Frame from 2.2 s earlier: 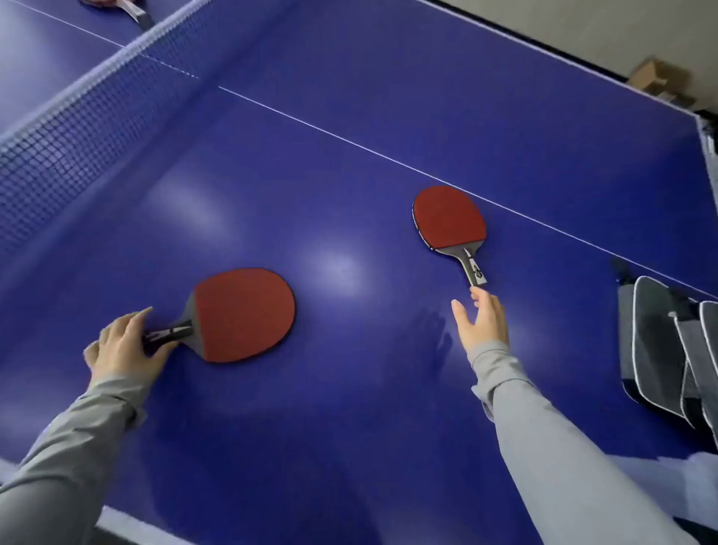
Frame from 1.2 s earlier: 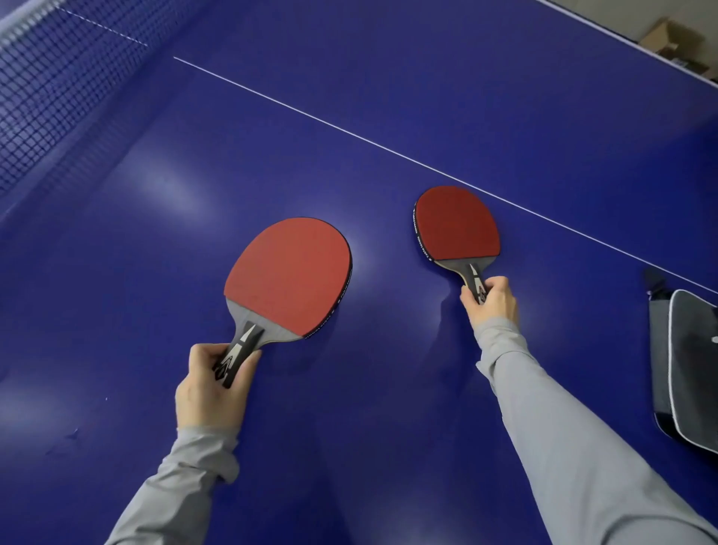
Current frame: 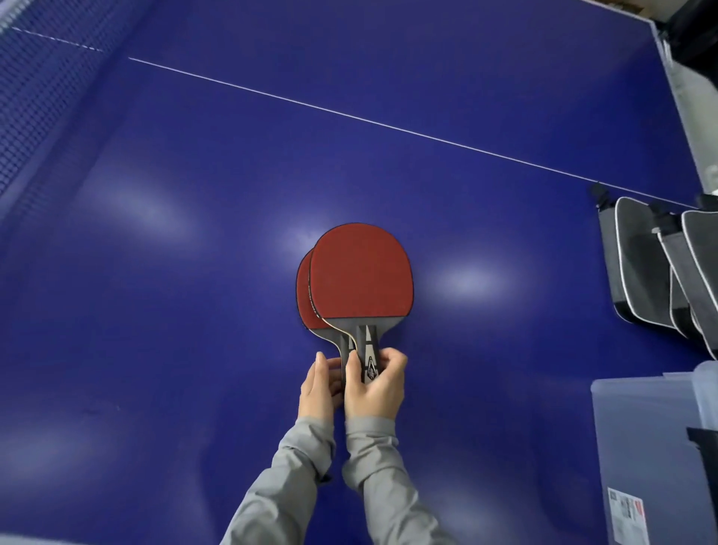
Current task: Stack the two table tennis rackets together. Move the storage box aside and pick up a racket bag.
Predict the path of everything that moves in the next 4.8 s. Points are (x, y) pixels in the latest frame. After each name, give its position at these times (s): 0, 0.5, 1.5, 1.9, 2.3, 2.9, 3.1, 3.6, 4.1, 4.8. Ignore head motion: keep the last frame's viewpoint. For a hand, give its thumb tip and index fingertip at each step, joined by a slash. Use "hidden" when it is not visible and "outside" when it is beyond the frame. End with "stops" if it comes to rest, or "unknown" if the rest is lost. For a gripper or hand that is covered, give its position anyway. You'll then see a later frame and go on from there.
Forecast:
red table tennis racket: (312, 299) hidden hidden hidden hidden hidden hidden outside stops
red table tennis racket: (361, 280) (348, 290) (289, 312) (75, 336) outside outside (4, 332) stops
left hand: (320, 352)/(347, 359) (320, 350)/(347, 362) (273, 392)/(268, 385) (61, 434)/(49, 428) outside outside (15, 465)/outside (278, 457)/(273, 382) (621, 537)/(605, 439) outside
right hand: (352, 352)/(375, 353) (339, 363)/(366, 361) (412, 383)/(428, 362) (386, 411)/(411, 379) (332, 411)/(362, 377) (308, 421)/(340, 384) (310, 426)/(347, 390) (393, 499)/(438, 459) outside outside

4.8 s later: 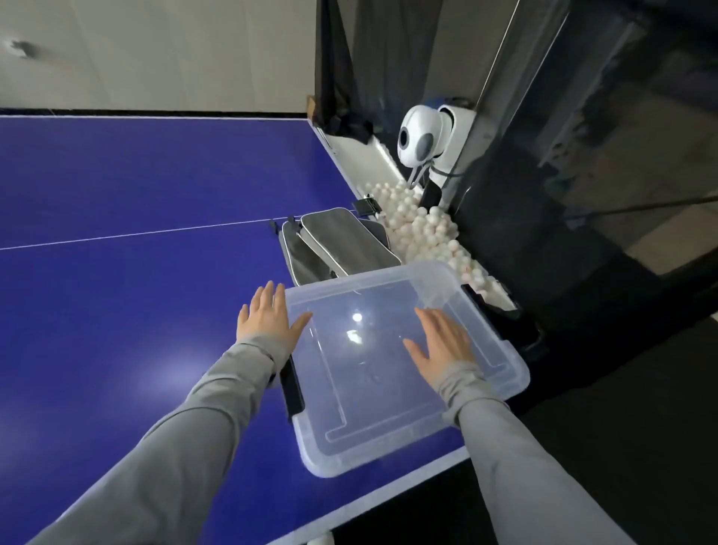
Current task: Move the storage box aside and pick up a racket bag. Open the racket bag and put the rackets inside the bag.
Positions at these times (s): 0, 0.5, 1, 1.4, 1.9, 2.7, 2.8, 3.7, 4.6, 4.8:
gray zippered racket bag with white piping: (348, 242) (348, 242) (350, 248) (347, 251) (337, 226) (189, 310) (130, 349) outside outside outside
left hand: (307, 310)/(276, 281) (321, 297)/(280, 287) (331, 283)/(283, 292) (329, 279)/(286, 293) (330, 286)/(283, 291) (126, 327)/(107, 318) (42, 369)/(16, 357) outside outside outside
right hand: (408, 336)/(419, 306) (395, 254)/(399, 236) (373, 254)/(385, 247) (360, 249)/(377, 240) (354, 225)/(368, 211) (224, 307)/(252, 271) (173, 348)/(205, 306) outside outside outside

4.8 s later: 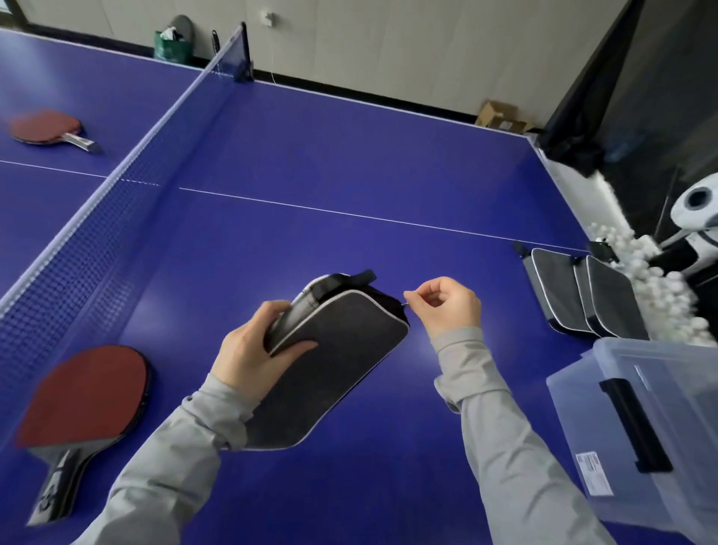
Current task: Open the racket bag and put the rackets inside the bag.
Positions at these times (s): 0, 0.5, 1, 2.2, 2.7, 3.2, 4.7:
gray zippered racket bag with white piping: (320, 365) (323, 374) (334, 378) (339, 318) (338, 322) (324, 319) (393, 378)
left hand: (312, 346)/(294, 312) (301, 324)/(283, 307) (304, 315)/(290, 307) (283, 301)/(264, 317) (291, 312)/(274, 334) (281, 308)/(259, 325) (366, 363)/(359, 337)
right hand: (406, 291)/(416, 297) (423, 310)/(426, 311) (439, 312)/(438, 313) (432, 386)/(433, 384) (390, 414)/(392, 409) (391, 406)/(401, 405) (421, 376)/(425, 369)

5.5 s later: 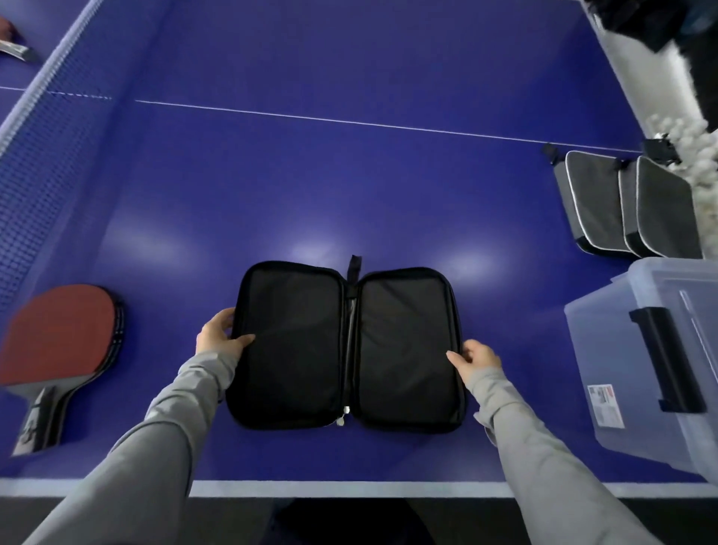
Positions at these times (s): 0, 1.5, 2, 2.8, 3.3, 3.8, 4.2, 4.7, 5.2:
red table tennis racket: (56, 342) (56, 342) (67, 340) (174, 287) (350, 301) (402, 313) (405, 319) stops
left hand: (251, 339)/(242, 314) (111, 372)/(70, 351) (73, 414)/(41, 412) (181, 357)/(162, 366) (350, 367)/(328, 363) (412, 375)/(385, 370) (415, 386)/(390, 380) (397, 376)/(368, 366) (250, 390)/(236, 379)
right hand: (447, 353)/(458, 355) (390, 373)/(403, 331) (388, 372)/(403, 332) (386, 369)/(403, 330) (411, 364)/(427, 325) (451, 373)/(469, 337) (448, 375)/(464, 343) (447, 378)/(462, 349) (447, 384)/(461, 353)

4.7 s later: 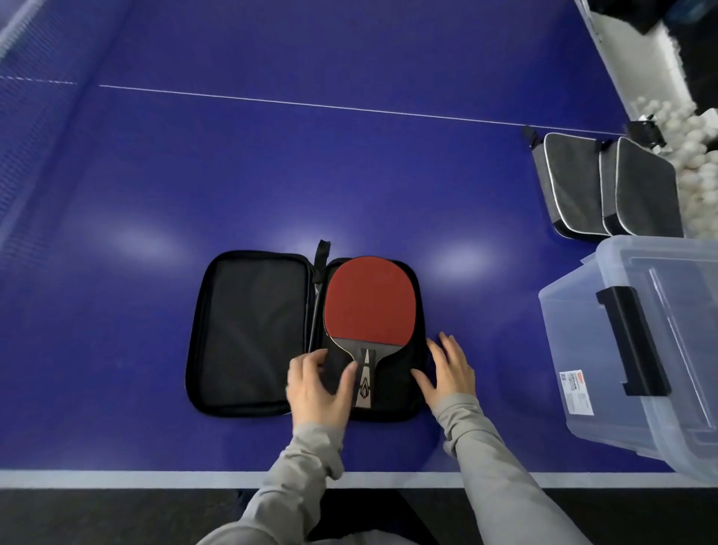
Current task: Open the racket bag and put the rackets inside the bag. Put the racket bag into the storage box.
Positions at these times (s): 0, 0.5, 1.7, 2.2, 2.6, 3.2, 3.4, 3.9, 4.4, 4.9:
gray zippered racket bag with white piping: (306, 336) (310, 337) (371, 337) (373, 336) (385, 338) (354, 285) (341, 273) (327, 267) (330, 271) (331, 289)
left hand: (354, 362)/(327, 352) (206, 378)/(193, 367) (323, 340)/(297, 323) (345, 316)/(321, 312) (363, 321)/(336, 308) (328, 277)/(290, 281) (317, 268)/(280, 284) (305, 262)/(266, 281) (293, 260)/(257, 265) (288, 275)/(262, 262)
right hand: (414, 366)/(430, 336) (414, 371)/(430, 340) (415, 336)/(427, 329) (421, 337)/(432, 325) (433, 338)/(438, 324) (401, 358)/(414, 355) (347, 375)/(368, 370) (379, 352)/(380, 357) (427, 330)/(428, 337) (433, 301)/(436, 300)

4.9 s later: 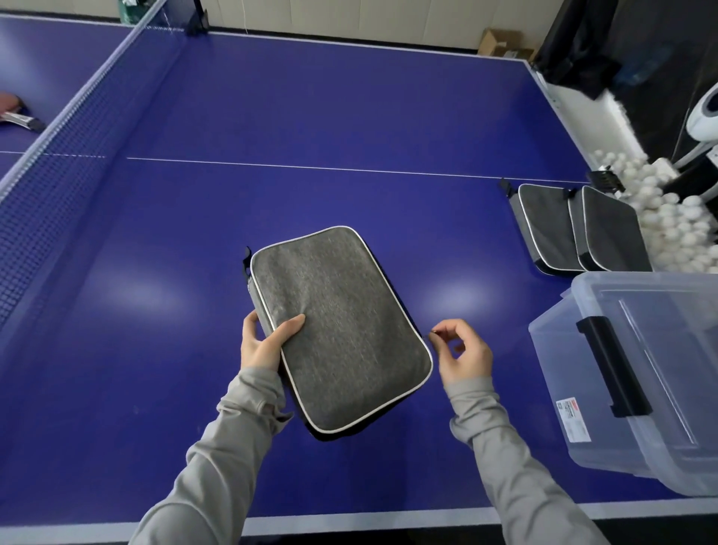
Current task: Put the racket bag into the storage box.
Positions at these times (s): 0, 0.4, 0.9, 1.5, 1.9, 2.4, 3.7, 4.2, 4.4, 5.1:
gray zippered racket bag with white piping: (340, 329) (348, 344) (347, 367) (335, 380) (328, 388) (325, 391) (55, 412) (65, 399) stops
left hand: (302, 318)/(277, 307) (306, 331)/(286, 302) (316, 355)/(296, 310) (329, 369)/(325, 312) (333, 374)/(339, 319) (316, 374)/(307, 326) (23, 405)/(14, 377) (82, 374)/(69, 331) (147, 379)/(145, 332) (464, 448)/(450, 372)
right hand: (431, 336)/(433, 335) (417, 315)/(419, 313) (418, 302)/(419, 299) (413, 287)/(411, 283) (391, 290)/(387, 286) (390, 303)/(400, 277) (90, 404)/(129, 366) (141, 383)/(168, 345) (194, 376)/(216, 335) (508, 468)/(543, 417)

